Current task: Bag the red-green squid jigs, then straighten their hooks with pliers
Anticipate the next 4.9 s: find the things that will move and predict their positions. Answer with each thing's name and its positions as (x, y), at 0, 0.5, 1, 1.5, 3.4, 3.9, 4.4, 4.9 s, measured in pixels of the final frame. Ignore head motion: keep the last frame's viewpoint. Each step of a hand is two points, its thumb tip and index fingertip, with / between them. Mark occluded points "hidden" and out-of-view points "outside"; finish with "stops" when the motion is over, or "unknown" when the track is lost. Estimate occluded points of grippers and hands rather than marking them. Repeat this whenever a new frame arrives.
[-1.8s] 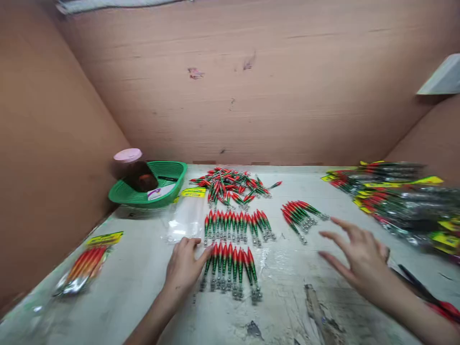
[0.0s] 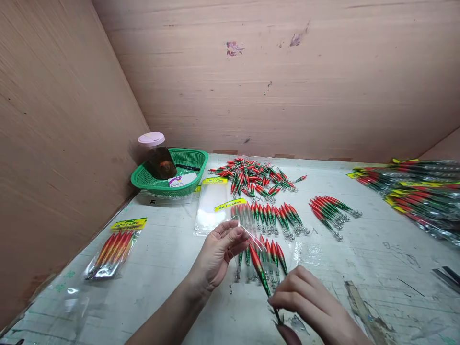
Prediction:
clear plastic bag with yellow header: (239, 230) (241, 231) (248, 226) (244, 233) (243, 248) (245, 246) (237, 242) (238, 242)
red-green squid jig: (261, 274) (261, 256) (255, 244) (252, 244) (236, 241) (235, 238) (227, 234) (229, 234)
red-green squid jig: (282, 261) (282, 261) hidden hidden (275, 272) (244, 240) (233, 233) (236, 233)
red-green squid jig: (275, 259) (275, 259) hidden hidden hidden hidden (280, 263) (309, 267)
red-green squid jig: (269, 255) (269, 255) hidden hidden hidden hidden (275, 265) (297, 264)
left hand: (244, 228)/(235, 224) (242, 226)/(237, 222) (240, 222)/(253, 222) (242, 226)/(249, 227) (236, 227)/(248, 225) (240, 228)/(250, 223) (234, 226)/(240, 220) (237, 227)/(242, 221)
right hand: (281, 312)/(270, 311) (285, 283)/(271, 287) (278, 269)/(259, 257) (276, 262)/(262, 249) (294, 313)/(284, 313) (288, 266)/(268, 254) (290, 289)/(285, 288) (306, 289)/(295, 282)

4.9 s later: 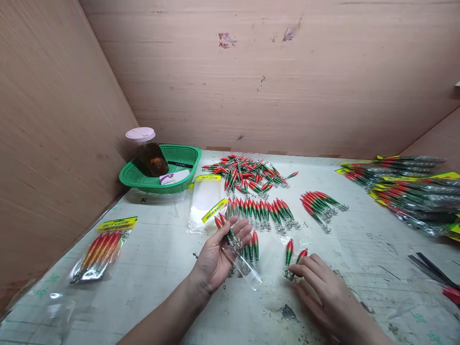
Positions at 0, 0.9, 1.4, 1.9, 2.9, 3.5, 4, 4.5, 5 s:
clear plastic bag with yellow header: (231, 239) (232, 240) (238, 239) (238, 238) (223, 234) (234, 238) (236, 237) (255, 256) (304, 281)
red-green squid jig: (223, 231) (224, 232) (232, 238) (232, 237) (213, 233) (224, 237) (226, 239) (241, 253) (291, 273)
red-green squid jig: (229, 230) (230, 231) (239, 237) (237, 234) (219, 230) (230, 235) (232, 236) (248, 252) (297, 274)
red-green squid jig: (300, 260) (272, 247) (254, 238) (250, 229) (228, 220) (239, 228) (242, 229) (260, 250) (309, 275)
red-green squid jig: (288, 257) (264, 247) (248, 240) (243, 232) (223, 225) (234, 231) (237, 233) (254, 250) (303, 274)
red-green squid jig: (256, 247) (256, 247) hidden hidden (283, 243) (256, 241) (253, 235) (270, 249) (317, 277)
left hand: (231, 224)/(236, 217) (233, 225)/(238, 220) (243, 231)/(252, 228) (245, 235)/(249, 220) (227, 219)/(230, 210) (238, 227)/(243, 221) (243, 231)/(248, 225) (271, 255)/(273, 252) (325, 298)/(315, 282)

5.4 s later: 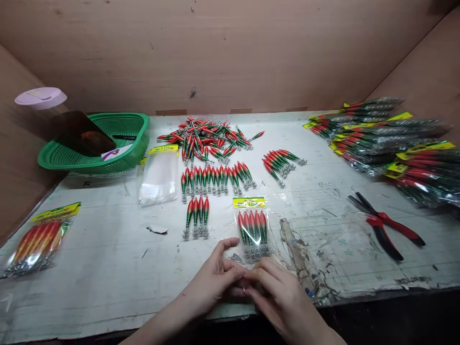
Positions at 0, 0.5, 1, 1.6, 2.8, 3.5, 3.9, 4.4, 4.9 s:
clear plastic bag with yellow header: (252, 233) (253, 232) (252, 234) (253, 236) (248, 240) (248, 236) (247, 229) (255, 244) (253, 246)
left hand: (249, 269)/(238, 245) (250, 268)/(237, 247) (242, 280)/(254, 273) (243, 281)/(249, 281) (236, 259)/(238, 268) (235, 256)/(247, 245) (244, 261)/(261, 246) (253, 255)/(258, 240) (263, 258)/(266, 244)
right hand: (253, 284)/(247, 285) (303, 274)/(303, 285) (301, 283)/(284, 271) (288, 290)/(273, 284) (274, 257)/(271, 264) (276, 248)/(275, 254) (275, 264)/(262, 247) (281, 255)/(273, 247) (287, 257)/(278, 257)

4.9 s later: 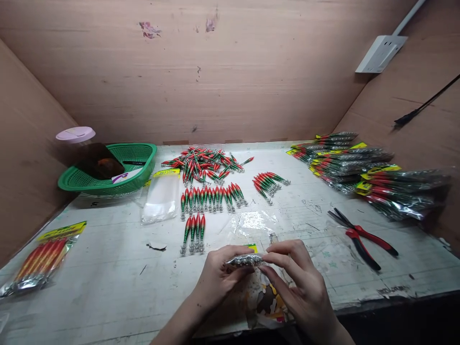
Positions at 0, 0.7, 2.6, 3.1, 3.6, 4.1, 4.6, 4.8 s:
clear plastic bag with yellow header: (244, 258) (251, 261) (387, 182) hidden hidden hidden hidden hidden
clear plastic bag with yellow header: (162, 196) (162, 196) (162, 196) (165, 196) (164, 172) (190, 198) (158, 213) (163, 210)
left hand: (253, 268)/(256, 254) (255, 265)/(260, 260) (179, 251)/(168, 228) (153, 192)/(148, 194) (146, 193)/(157, 194) (184, 210)/(178, 208) (171, 201)/(167, 206) (172, 202)/(170, 205)
right hand: (271, 262)/(262, 260) (279, 264)/(265, 261) (373, 184)/(374, 172) (270, 243)/(268, 242) (242, 251)/(243, 239) (202, 242)/(202, 235) (209, 250)/(201, 246) (211, 249)/(203, 246)

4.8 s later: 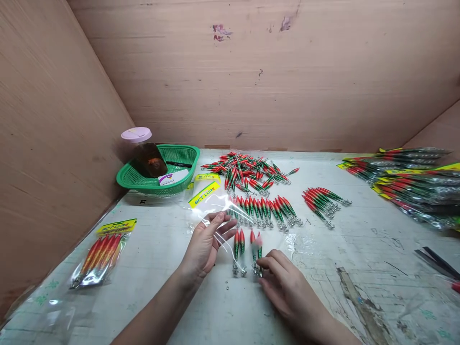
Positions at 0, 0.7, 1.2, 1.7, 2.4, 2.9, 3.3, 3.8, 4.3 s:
clear plastic bag with yellow header: (218, 220) (218, 226) (234, 228) (236, 226) (222, 233) (229, 233) (227, 230) (235, 228) (235, 229)
red-green squid jig: (259, 251) (296, 254) (253, 240) (243, 228) (222, 230) (228, 232) (228, 231) (231, 234) (231, 235)
red-green squid jig: (254, 249) (254, 249) hidden hidden hidden (304, 273) (277, 250) (252, 230) (243, 231)
left hand: (228, 214)/(222, 215) (230, 217)/(223, 219) (247, 228)/(243, 231) (255, 238)/(256, 228) (227, 217)/(240, 215) (233, 221)/(249, 220) (237, 221)/(251, 222) (249, 232)/(263, 234) (246, 230)/(262, 231)
right hand: (267, 274)/(257, 269) (304, 287)/(296, 278) (274, 269)/(257, 264) (273, 257)/(260, 248) (271, 262)/(265, 257) (334, 313)/(329, 291) unknown

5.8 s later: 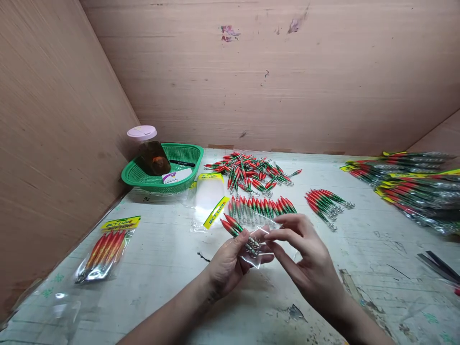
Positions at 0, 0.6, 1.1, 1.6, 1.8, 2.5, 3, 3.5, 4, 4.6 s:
clear plastic bag with yellow header: (239, 231) (206, 207) (222, 224) (229, 228) (228, 229) (219, 219) (235, 229) (233, 229) (237, 232) (233, 233)
red-green squid jig: (234, 233) (201, 213) (216, 223) (223, 229) (222, 229) (213, 221) (227, 229) (227, 230) (228, 232) (224, 233)
red-green squid jig: (239, 229) (205, 209) (220, 218) (229, 225) (228, 224) (218, 217) (232, 226) (232, 227) (234, 229) (229, 229)
red-green squid jig: hidden (245, 244) (271, 256) (240, 217) (232, 219) (222, 213) (237, 222) (237, 224) (240, 226) (234, 225)
red-green squid jig: hidden (237, 253) (237, 253) (243, 259) (245, 262) (252, 271) (262, 239) (246, 223) (245, 223) (240, 221)
red-green squid jig: (320, 212) (320, 212) (320, 212) (320, 212) (320, 212) (320, 212) (320, 212) (320, 212) (320, 212) (306, 210)
left hand: (250, 227)/(265, 228) (206, 206)/(215, 196) (226, 213)/(239, 207) (235, 217)/(250, 216) (232, 216)/(247, 214) (224, 212)/(232, 204) (241, 222)/(250, 218) (241, 222)/(252, 219) (244, 228)/(250, 212) (238, 223)/(245, 214)
right hand: (277, 241)/(267, 240) (253, 274)/(245, 269) (309, 292)/(306, 286) (268, 240)/(257, 235) (273, 239)/(263, 232) (260, 294)/(254, 300) (281, 264)/(265, 259) (277, 250)/(260, 251) (281, 238)/(277, 242) (315, 224)/(311, 221)

